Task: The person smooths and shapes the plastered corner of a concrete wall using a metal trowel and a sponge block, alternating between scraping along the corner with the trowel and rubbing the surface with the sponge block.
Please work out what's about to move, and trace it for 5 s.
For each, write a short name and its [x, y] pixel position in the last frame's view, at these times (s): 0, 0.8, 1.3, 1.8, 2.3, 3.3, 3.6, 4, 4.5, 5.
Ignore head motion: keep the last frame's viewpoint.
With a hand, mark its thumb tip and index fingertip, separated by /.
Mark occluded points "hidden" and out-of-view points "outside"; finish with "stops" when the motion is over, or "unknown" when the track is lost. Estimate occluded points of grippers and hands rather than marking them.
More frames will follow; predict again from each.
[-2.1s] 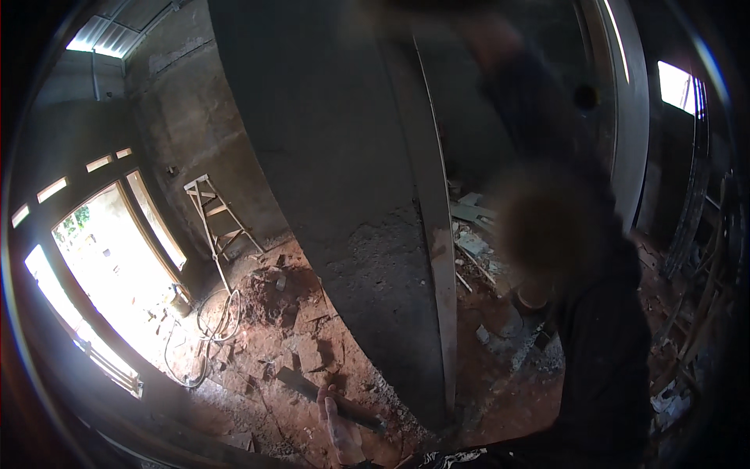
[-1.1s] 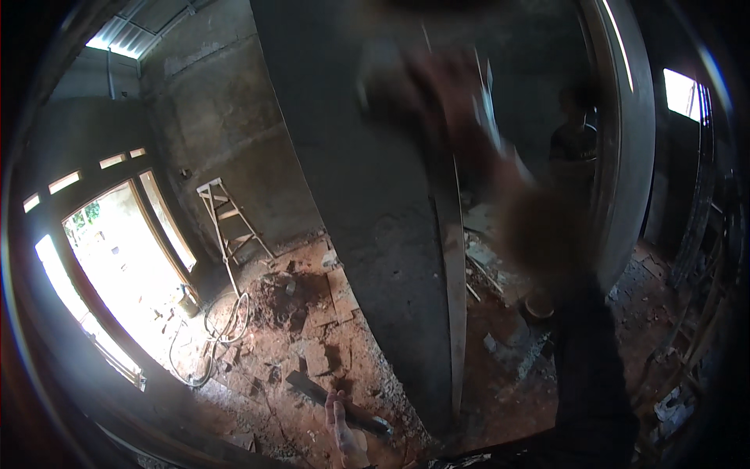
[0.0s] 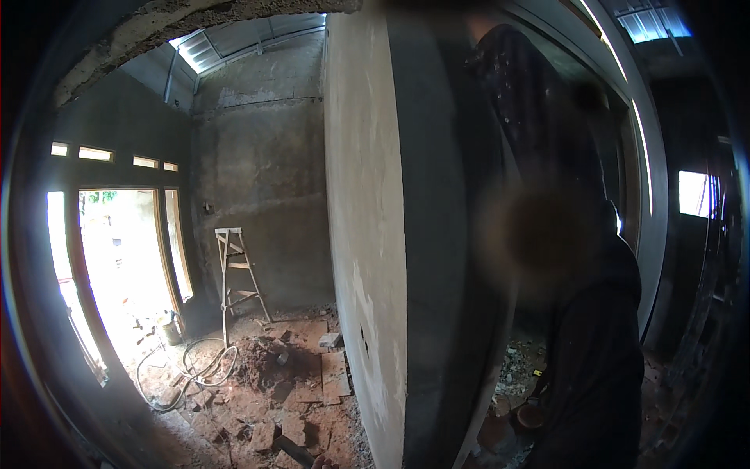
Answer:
long metal trowel: [298, 453] outside outside outside outside outside outside stops
yellow sponge block: hidden [406, 223] [462, 402] outside outside outside outside outside outside outside
right hand: outside [414, 223]/[438, 177] [456, 192]/[470, 168] [447, 27]/[460, 11] outside outside outside outside outside outside

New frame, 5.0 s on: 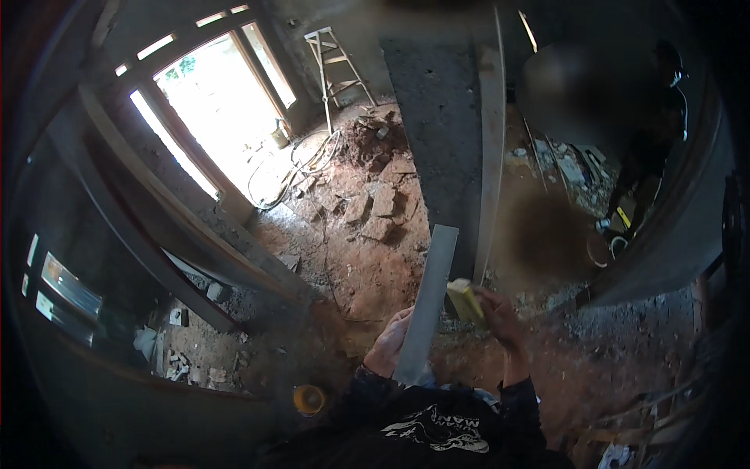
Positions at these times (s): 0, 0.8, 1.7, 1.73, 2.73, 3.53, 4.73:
long metal trowel: [427, 305] [422, 207] [382, 196] [383, 195] [382, 179] [379, 186] [335, 218]
yellow sponge block: [466, 301] [463, 193] outside outside outside [432, 223] [456, 10]
left hand: [414, 305]/[431, 302] [394, 227]/[397, 207] [368, 198]/[377, 192] [369, 197]/[378, 192] [371, 180]/[381, 178] [368, 190]/[368, 179] [328, 227]/[327, 213]
right hand: [480, 293]/[472, 279] [450, 209]/[474, 193] outside outside outside [430, 219]/[453, 214] outside

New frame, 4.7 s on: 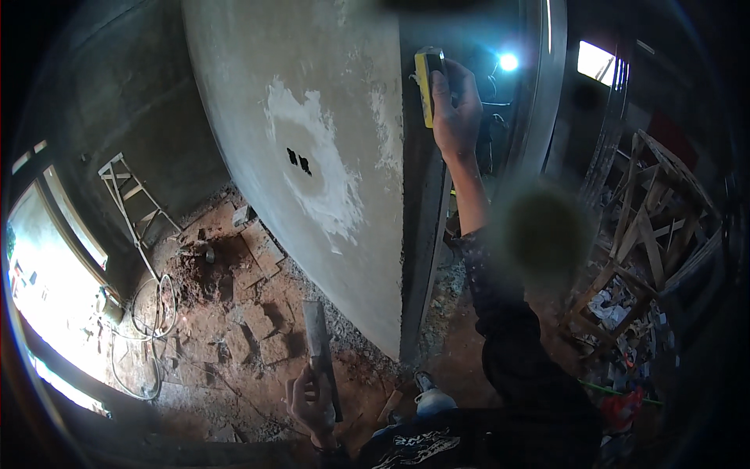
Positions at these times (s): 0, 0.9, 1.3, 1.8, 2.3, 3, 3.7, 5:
long metal trowel: [321, 360] [316, 353] [324, 343] [338, 329] [342, 319] [323, 315] [317, 285] [329, 113]
yellow sponge block: [431, 86] [442, 45] hidden hidden hidden [412, 112] [434, 295] [447, 241]
left hand: [321, 374]/[308, 362] [316, 364]/[304, 355] [324, 355]/[312, 345] [333, 338]/[322, 332] [336, 325]/[327, 319] [321, 323]/[308, 315] [321, 289]/[327, 270] [325, 113]/[300, 95]
right hand: [434, 73]/[444, 61] [434, 31]/[452, 25] [424, 2]/outside outside outside [409, 86]/[431, 74] [433, 289]/[446, 274] [453, 241]/[479, 230]

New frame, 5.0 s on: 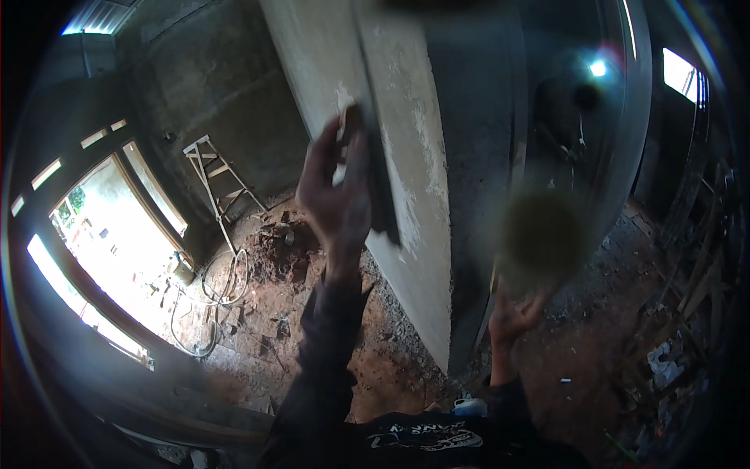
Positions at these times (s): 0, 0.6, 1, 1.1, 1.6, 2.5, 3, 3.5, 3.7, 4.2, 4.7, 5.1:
long metal trowel: [373, 135] [420, 178] [422, 125] [429, 187] [438, 141] [358, 355] [354, 350] [353, 340] [361, 342] [368, 345] [373, 325] [349, 200]
yellow sponge block: [502, 277] [528, 298] [525, 300] [523, 297] [514, 278] [468, 137] [465, 108] [454, 92] [469, 59] [469, 114] [467, 163] [464, 190]
left hand: [367, 136]/[343, 116] [405, 176]/[389, 165] [416, 128]/[397, 114] [415, 187]/[399, 176] [424, 155]/[405, 140] [352, 356]/[346, 352] [353, 348]/[349, 340] [356, 339]/[352, 332] [359, 342]/[355, 335] [363, 342]/[359, 335] [365, 324]/[365, 321] [352, 216]/[344, 205]
right hand: [508, 277]/[537, 271] [524, 300]/[542, 293] [522, 302]/[539, 296] [521, 296]/[539, 288] [520, 267]/[541, 257] [467, 109]/[485, 89] [469, 77]/[488, 56] [459, 70]/[483, 47] [476, 71]/[501, 50] outside outside [466, 199]/[490, 175]

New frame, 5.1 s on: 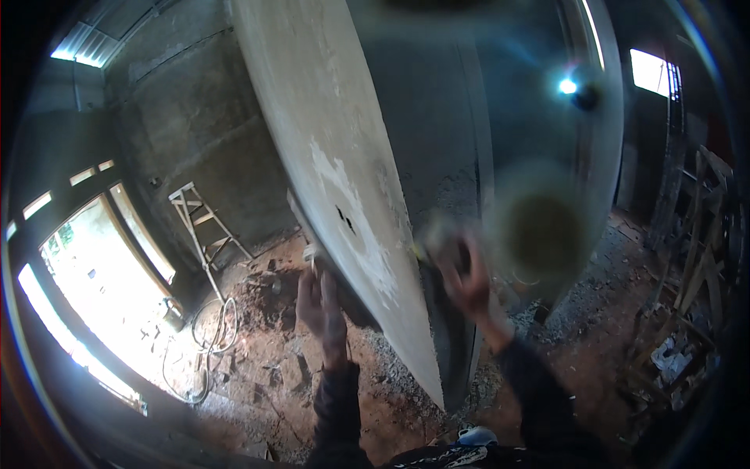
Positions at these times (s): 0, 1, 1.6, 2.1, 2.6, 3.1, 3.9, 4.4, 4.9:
long metal trowel: [322, 258] [348, 108] outside outside outside [353, 118] [344, 101] [301, 66] [316, 67]
yellow sponge block: [436, 240] [505, 368] [528, 372] [531, 373] [533, 373] [527, 378] [528, 379] [519, 390] [512, 322]
left hand: [326, 274]/[318, 262] [335, 107]/[317, 100] outside outside outside [338, 90]/[328, 90] [324, 63]/[307, 65] [290, 26]/[283, 25] [300, 24]/[291, 27]
right hand: [438, 248]/[462, 222] [506, 366]/[517, 359] [525, 366]/[538, 361] unknown

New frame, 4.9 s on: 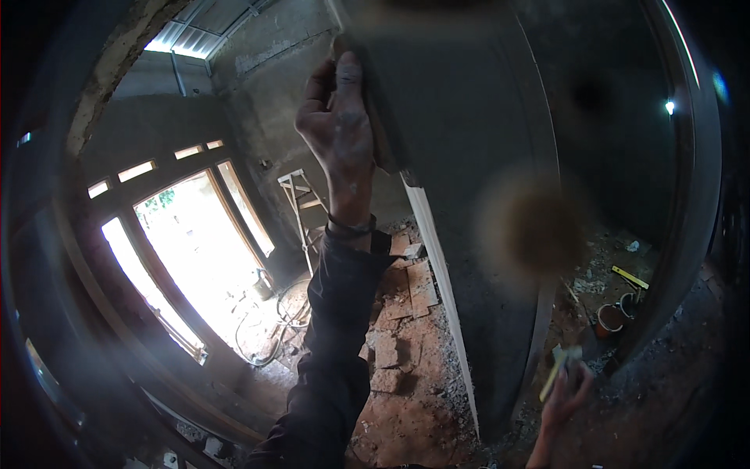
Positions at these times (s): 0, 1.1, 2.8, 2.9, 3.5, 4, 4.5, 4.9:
long metal trowel: [373, 94] [393, 42] [403, 92] [394, 112] [372, 87] [384, 72] [448, 369] [410, 412]
yellow sponge block: [560, 371] hidden [415, 48] [404, 67] [548, 345] [566, 361] [528, 305] [523, 94]
left hand: [347, 55]/[347, 53] outside [348, 31]/[343, 29] [359, 60]/[352, 56] [343, 67]/[342, 69] [340, 10]/[341, 17] [441, 353]/[441, 346] [404, 401]/[408, 402]
right hand: [563, 370]/[577, 363] outside [380, 23]/[421, 5] [396, 69]/[431, 43] [545, 346]/[564, 338] [568, 361]/[581, 357] [537, 295]/[560, 280] [503, 91]/[532, 76]

